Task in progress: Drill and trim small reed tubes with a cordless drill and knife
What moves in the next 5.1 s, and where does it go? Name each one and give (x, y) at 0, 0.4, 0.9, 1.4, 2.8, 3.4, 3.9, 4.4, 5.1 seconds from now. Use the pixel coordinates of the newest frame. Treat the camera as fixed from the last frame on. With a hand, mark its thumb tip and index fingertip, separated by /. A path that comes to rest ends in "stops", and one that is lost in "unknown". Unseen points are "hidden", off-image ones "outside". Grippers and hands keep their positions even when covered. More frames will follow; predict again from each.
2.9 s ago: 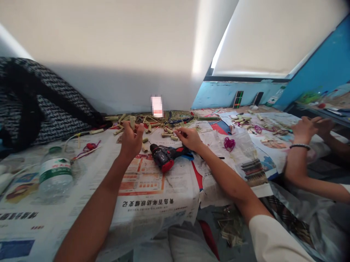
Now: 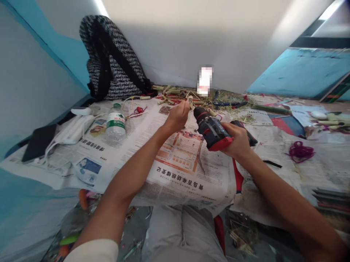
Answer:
right hand: (215, 140)/(213, 127) (212, 139)/(210, 127) (212, 138)/(211, 131) (215, 136)/(214, 128) (213, 139)/(212, 133) (213, 139)/(212, 134) (219, 133)/(217, 127) (217, 137)/(216, 131) (215, 138)/(214, 132)

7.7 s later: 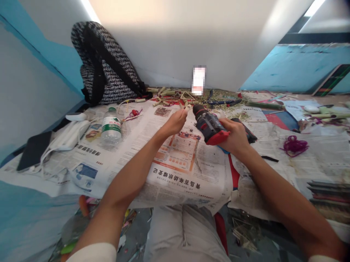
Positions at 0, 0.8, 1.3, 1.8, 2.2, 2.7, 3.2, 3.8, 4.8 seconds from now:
black and red cordless drill: (219, 127) (220, 132) (221, 130) (221, 128) (244, 113) (281, 104) (262, 101) (245, 99) (246, 100)
blue utility knife: hidden hidden hidden (212, 138) (212, 138) (212, 138) (212, 138) (212, 138) (217, 129)
short pale reed tube: (186, 109) (183, 107) (186, 107) (189, 109) (181, 103) (176, 100) (188, 105) (191, 108) (190, 113)
left hand: (188, 108)/(184, 118) (184, 106)/(181, 116) (188, 105)/(182, 116) (193, 107)/(186, 118) (180, 102)/(175, 113) (179, 101)/(175, 99) (189, 109)/(186, 104) (191, 113)/(191, 112) (192, 114)/(192, 118)
right hand: (214, 134)/(214, 131) (216, 134)/(216, 134) (218, 133)/(221, 134) (218, 132)/(217, 130) (229, 116)/(238, 119) (261, 98)/(264, 104) unknown

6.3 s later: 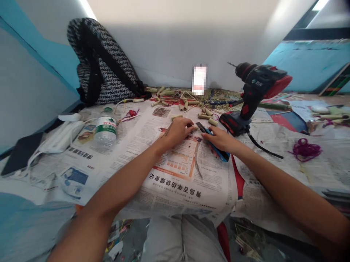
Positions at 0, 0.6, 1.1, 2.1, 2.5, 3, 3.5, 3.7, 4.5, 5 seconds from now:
blue utility knife: (213, 142) (212, 143) (209, 142) (209, 140) (211, 142) (207, 139) (208, 140) (205, 138) (205, 142) (217, 116)
short pale reed tube: (192, 127) (193, 127) (193, 127) (193, 128) (192, 128) (192, 126) (192, 127) (192, 127) (192, 129) (193, 116)
left hand: (195, 128)/(194, 127) (194, 128)/(194, 126) (195, 128)/(194, 128) (194, 129)/(193, 129) (194, 128)/(192, 128) (194, 128)/(191, 129) (194, 128)/(191, 129) (193, 128)/(191, 129) (193, 128)/(191, 128) (192, 120)/(193, 116)
right hand: (201, 134)/(205, 136) (200, 134)/(204, 136) (198, 133)/(202, 134) (197, 130)/(200, 133) (198, 134)/(203, 135) (197, 129)/(200, 132) (197, 130)/(200, 133) (196, 129)/(199, 132) (194, 129)/(198, 133) (210, 122)/(215, 112)

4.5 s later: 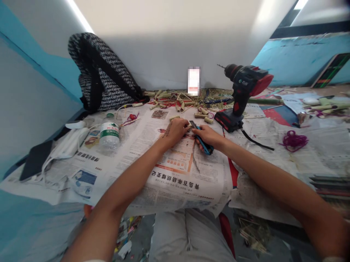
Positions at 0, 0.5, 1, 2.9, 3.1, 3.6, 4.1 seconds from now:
blue utility knife: (201, 139) (211, 114) (204, 122) (204, 124) (204, 124) (204, 123) (204, 110)
short pale reed tube: (189, 128) (188, 116) (191, 117) (188, 124) (187, 121) (184, 124) (185, 110)
left hand: (190, 127)/(189, 127) (188, 119)/(188, 115) (192, 119)/(193, 115) (191, 121)/(190, 119) (186, 121)/(188, 117) (184, 124)/(185, 123) (188, 113)/(189, 115)
right hand: (191, 128)/(194, 131) (205, 120)/(209, 110) (198, 122)/(197, 116) (205, 97)/(206, 84) (199, 114)/(199, 114) (207, 128)/(209, 125) (203, 116)/(204, 111)

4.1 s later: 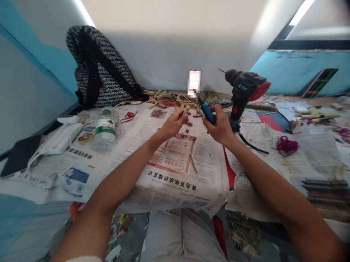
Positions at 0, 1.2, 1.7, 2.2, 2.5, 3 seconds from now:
blue utility knife: (207, 111) (199, 119) (203, 118) (203, 120) (201, 121) (197, 131)
short pale reed tube: (185, 111) (184, 113) (161, 94) (182, 109) (186, 118) (191, 122)
left hand: (188, 114)/(189, 116) (189, 111)/(185, 121) (170, 94)/(170, 104) (184, 113)/(183, 116) (192, 119)/(189, 123) (195, 123)/(191, 128)
right hand: (203, 118)/(204, 113) (194, 121)/(200, 129) (197, 118)/(202, 126) (201, 126)/(200, 114) (198, 126)/(198, 114) (194, 132)/(197, 130)

